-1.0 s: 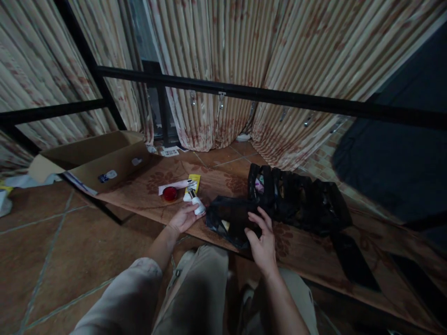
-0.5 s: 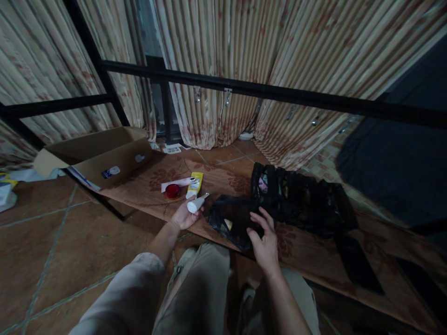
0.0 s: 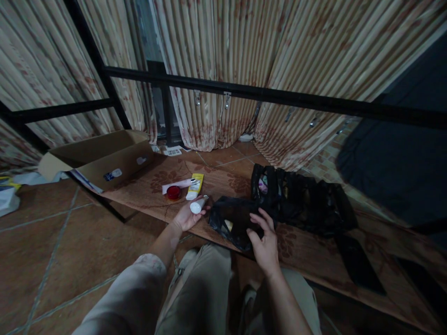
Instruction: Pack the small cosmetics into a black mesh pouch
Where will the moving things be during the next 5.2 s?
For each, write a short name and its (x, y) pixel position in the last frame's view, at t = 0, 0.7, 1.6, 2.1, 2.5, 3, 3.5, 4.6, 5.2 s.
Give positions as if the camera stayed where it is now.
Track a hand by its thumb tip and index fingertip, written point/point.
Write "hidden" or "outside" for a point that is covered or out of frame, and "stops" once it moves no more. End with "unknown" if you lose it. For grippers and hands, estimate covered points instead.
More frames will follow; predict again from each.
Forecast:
left hand: (198, 201)/(204, 196) (193, 197)/(202, 200) (195, 198)/(206, 198) (197, 198)/(206, 200) (202, 203)/(206, 200) (204, 209)/(207, 197) (201, 201)/(208, 199) stops

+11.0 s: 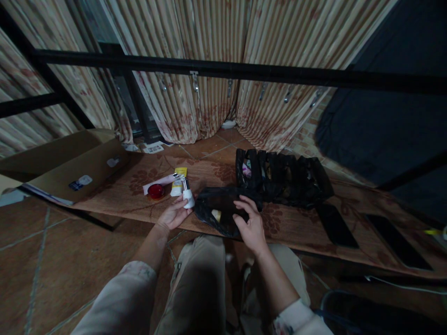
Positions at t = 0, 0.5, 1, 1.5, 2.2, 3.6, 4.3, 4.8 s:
left hand: (189, 202)/(190, 189) (188, 200)/(189, 189) (184, 194)/(191, 190) (183, 194)/(191, 189) (186, 197)/(189, 190) (189, 202)/(189, 192) stops

